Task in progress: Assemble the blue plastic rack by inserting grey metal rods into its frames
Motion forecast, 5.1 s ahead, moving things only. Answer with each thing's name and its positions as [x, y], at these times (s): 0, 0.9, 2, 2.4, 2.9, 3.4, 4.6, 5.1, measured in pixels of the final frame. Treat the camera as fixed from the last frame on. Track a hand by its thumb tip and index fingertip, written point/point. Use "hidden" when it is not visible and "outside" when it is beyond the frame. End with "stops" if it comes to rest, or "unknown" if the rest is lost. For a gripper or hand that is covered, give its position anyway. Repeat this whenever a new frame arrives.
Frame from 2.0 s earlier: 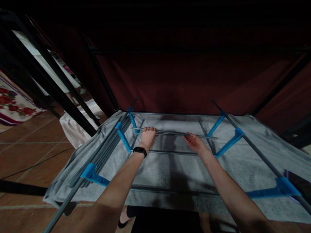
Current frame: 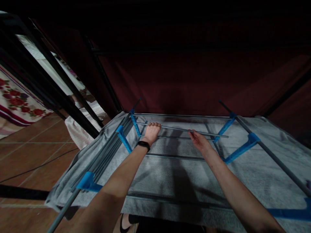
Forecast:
grey metal rod: [181, 129] [178, 125] [180, 124] [180, 124] [179, 124] [179, 125] stops
left hand: [157, 128]/[159, 128] [137, 123]/[136, 121] [136, 124]/[136, 121] [137, 125]/[135, 121] [137, 125]/[137, 123] [141, 132]/[138, 128] [218, 130]/[219, 129] [225, 130]/[223, 127]
right hand: [193, 133]/[196, 131] [193, 125]/[196, 128] [193, 121]/[194, 127] [193, 120]/[193, 124] [193, 121]/[195, 127] [191, 125]/[193, 124] unknown

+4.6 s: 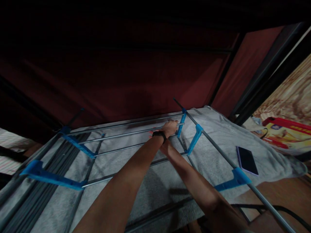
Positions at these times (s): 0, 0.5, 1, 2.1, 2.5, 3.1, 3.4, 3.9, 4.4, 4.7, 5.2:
grey metal rod: [137, 132] [137, 133] [136, 133] [135, 134] [135, 133] [133, 133] stops
left hand: [177, 128]/[178, 126] [182, 127]/[180, 124] [181, 125]/[180, 124] [179, 126]/[180, 125] [179, 125]/[180, 125] [178, 124]/[179, 126] [179, 124]/[179, 126] [177, 125]/[178, 125] [176, 125]/[177, 125] [177, 125]/[175, 127] [167, 132]/[170, 127]

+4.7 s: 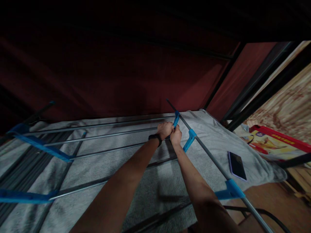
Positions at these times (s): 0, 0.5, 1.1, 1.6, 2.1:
blue plastic and grey metal rack: [131, 170] [130, 173] [122, 184] [127, 178] [130, 173]
left hand: [173, 128]/[172, 129] [163, 134]/[167, 129] [111, 133]/[114, 123] [29, 129]/[20, 123] unknown
right hand: [174, 130]/[173, 126] [173, 130]/[175, 125] [159, 110]/[156, 101] [184, 108]/[184, 108] [181, 118]/[179, 118]

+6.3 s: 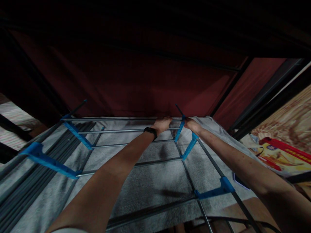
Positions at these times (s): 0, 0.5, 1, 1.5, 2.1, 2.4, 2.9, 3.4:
grey metal rod: [129, 120] [131, 121] [135, 124] [135, 124] [136, 123] [136, 123] [139, 123] [139, 123]
left hand: [168, 123]/[172, 122] [165, 123]/[171, 119] [133, 116]/[134, 106] [69, 121]/[71, 122] [76, 118]/[80, 122] [76, 118]/[78, 121] unknown
right hand: [182, 126]/[182, 126] [184, 127]/[183, 127] [184, 123]/[183, 122] [145, 126]/[141, 118] [123, 127]/[121, 126] [122, 126]/[120, 125] [125, 126]/[123, 123] [126, 127]/[124, 125]

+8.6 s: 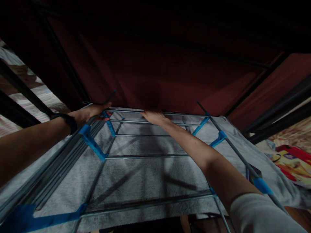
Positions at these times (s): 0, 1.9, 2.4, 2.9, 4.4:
left hand: [113, 105]/[112, 108] [122, 103]/[116, 97] [187, 121]/[189, 115] [191, 118]/[193, 118] [190, 118]/[193, 117]
right hand: [140, 115]/[144, 115] [217, 111]/[212, 109] [207, 120]/[204, 121] [204, 121]/[202, 121] [203, 122]/[203, 120]

